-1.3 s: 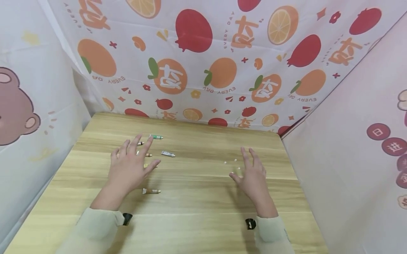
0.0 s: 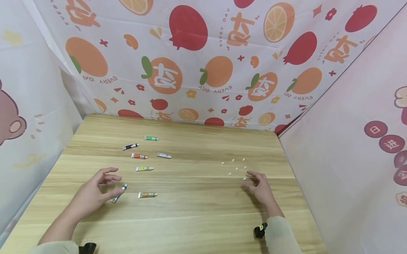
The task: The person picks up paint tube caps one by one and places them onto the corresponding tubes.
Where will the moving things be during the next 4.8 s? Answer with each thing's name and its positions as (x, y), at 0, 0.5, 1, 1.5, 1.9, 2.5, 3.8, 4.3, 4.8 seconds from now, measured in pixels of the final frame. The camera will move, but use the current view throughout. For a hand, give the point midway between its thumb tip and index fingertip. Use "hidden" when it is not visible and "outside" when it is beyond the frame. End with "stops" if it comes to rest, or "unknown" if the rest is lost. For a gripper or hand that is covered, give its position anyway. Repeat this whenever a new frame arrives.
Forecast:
blue paint tube: (120, 193) (120, 193) (120, 192) (121, 194) (118, 191) (119, 186) (132, 170) (139, 167) (148, 165)
small white tube cap: (244, 179) (244, 179) (244, 179) (244, 179) (246, 178) (254, 174) (249, 163) (244, 161) (237, 161)
left hand: (110, 182) (110, 197) (110, 198) (110, 198) (109, 194) (109, 190) (123, 171) (129, 169) (137, 167)
right hand: (235, 178) (233, 180) (233, 181) (233, 181) (234, 180) (243, 176) (237, 163) (232, 162) (226, 161)

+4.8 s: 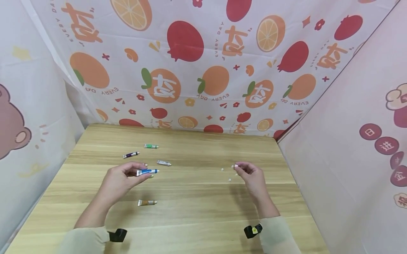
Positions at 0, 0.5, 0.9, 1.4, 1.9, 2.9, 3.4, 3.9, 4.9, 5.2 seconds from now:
blue paint tube: (148, 171) (156, 174) (164, 175) (172, 176) (177, 178) (188, 184) stops
small white tube cap: (236, 166) (229, 168) (223, 171) (215, 173) (208, 177) (200, 184) stops
left hand: (137, 174) (145, 177) (152, 179) (161, 179) (166, 180) (176, 187) stops
right hand: (225, 167) (218, 169) (211, 172) (203, 174) (196, 178) (188, 185) (186, 184) (186, 184) (188, 184) (190, 179)

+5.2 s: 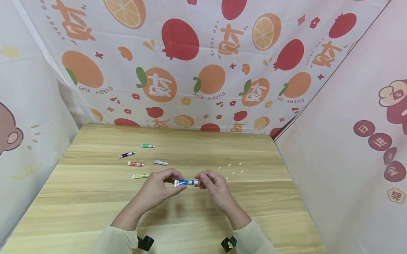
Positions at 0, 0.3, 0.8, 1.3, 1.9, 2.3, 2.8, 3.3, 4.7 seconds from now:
right hand: (187, 178) (185, 181) (185, 184) (184, 183) (185, 184) (185, 185) (187, 184) (191, 181) (234, 172)

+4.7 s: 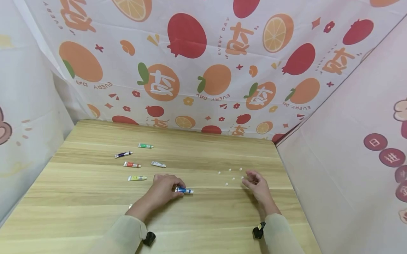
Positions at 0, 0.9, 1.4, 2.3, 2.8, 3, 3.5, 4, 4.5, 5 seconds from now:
yellow paint tube: (137, 179) (137, 179) (137, 179) (137, 179) (136, 177) (133, 175) (133, 170) (134, 167) (142, 168) (153, 170)
small white tube cap: (242, 177) (242, 177) (243, 176) (247, 175) (248, 175) (248, 175) (249, 176) (249, 172) (242, 168) (235, 168)
left hand: (173, 193) (164, 180) (134, 167) (125, 178) (124, 180) (122, 178) (121, 173) (122, 170) (130, 170) (140, 173)
right hand: (234, 177) (232, 178) (231, 178) (237, 176) (238, 177) (238, 177) (238, 177) (238, 173) (230, 169) (224, 169)

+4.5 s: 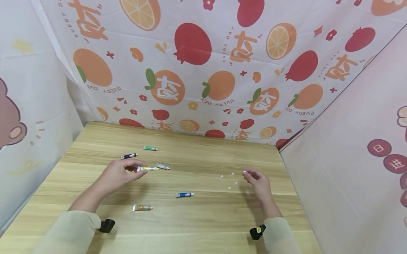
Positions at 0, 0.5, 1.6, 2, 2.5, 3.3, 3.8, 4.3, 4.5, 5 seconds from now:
yellow paint tube: (148, 169) (158, 172) (176, 180) (181, 182) (186, 185) (190, 188) stops
small white tube cap: (245, 171) (238, 171) (220, 177) (212, 183) (204, 187) stops
left hand: (136, 172) (146, 174) (164, 182) (169, 185) (174, 187) (179, 191) stops
right hand: (234, 172) (227, 172) (208, 178) (199, 184) (191, 189) (190, 189) (189, 189) (190, 188) (192, 187) (194, 190)

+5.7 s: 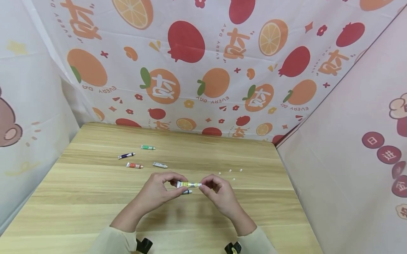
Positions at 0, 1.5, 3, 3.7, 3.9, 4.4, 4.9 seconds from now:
yellow paint tube: (188, 185) (189, 185) (185, 197) (181, 205) stops
small white tube cap: (200, 185) (200, 185) (194, 198) (189, 206) stops
left hand: (177, 188) (177, 188) (171, 201) (168, 208) (167, 208) (152, 195) (131, 206)
right hand: (188, 187) (188, 186) (218, 176) (218, 184) stops

